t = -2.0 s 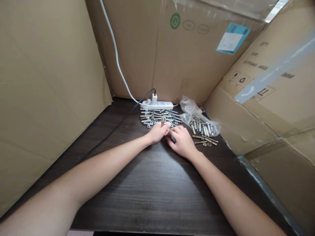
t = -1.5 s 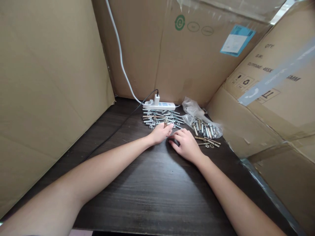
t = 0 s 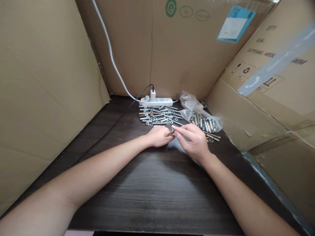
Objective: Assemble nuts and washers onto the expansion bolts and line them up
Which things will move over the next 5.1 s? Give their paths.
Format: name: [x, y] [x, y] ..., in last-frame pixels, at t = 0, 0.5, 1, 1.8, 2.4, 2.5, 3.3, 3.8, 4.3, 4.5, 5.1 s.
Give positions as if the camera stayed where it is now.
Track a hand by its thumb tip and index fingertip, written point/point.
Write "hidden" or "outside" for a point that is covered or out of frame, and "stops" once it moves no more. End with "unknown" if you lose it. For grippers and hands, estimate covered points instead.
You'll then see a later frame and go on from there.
right hand: [178, 133]/[172, 128] [182, 130]/[179, 126] [179, 136]/[179, 135] [179, 135]/[175, 128] [177, 136]/[172, 130] [177, 136]/[173, 131] [177, 137]/[178, 135] [176, 138]/[186, 142] [178, 136]/[186, 143] [178, 139]/[182, 140] [178, 136]/[186, 143]

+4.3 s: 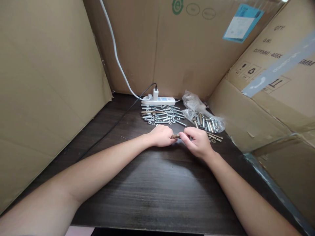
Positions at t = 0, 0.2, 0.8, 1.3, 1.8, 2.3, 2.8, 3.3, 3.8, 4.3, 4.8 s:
right hand: [181, 135]/[188, 142] [181, 138]/[185, 139] [181, 135]/[189, 142] [180, 133]/[190, 143] [180, 134]/[190, 143] [179, 135]/[190, 143] [179, 135]/[186, 141] [180, 136]/[185, 141] [181, 138]/[183, 137] [179, 137]/[185, 141] [179, 135]/[187, 142]

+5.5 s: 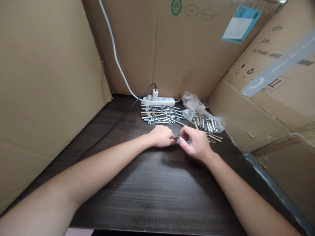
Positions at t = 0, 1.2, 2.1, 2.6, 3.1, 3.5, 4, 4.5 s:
hex nut: [181, 136] hidden hidden hidden hidden hidden hidden [175, 129]
right hand: [180, 140]/[183, 139] [180, 135]/[188, 144] [178, 135]/[185, 143] [179, 135]/[188, 143] [180, 136]/[187, 142] [179, 136]/[187, 143] [180, 133]/[183, 138] [175, 136]/[174, 133]

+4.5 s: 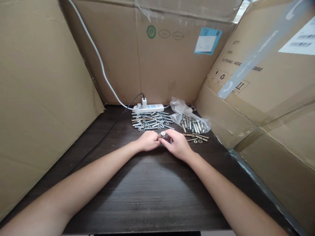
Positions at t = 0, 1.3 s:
brass expansion bolt with sleeve: [161, 136] [195, 124]
right hand: [161, 140]/[161, 138] [193, 124]/[196, 128]

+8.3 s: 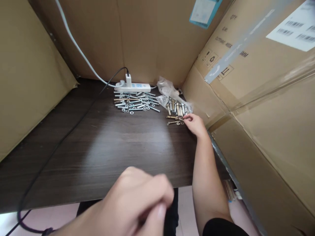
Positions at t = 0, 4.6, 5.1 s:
bare brass bolt: [173, 123] [151, 132] [150, 132]

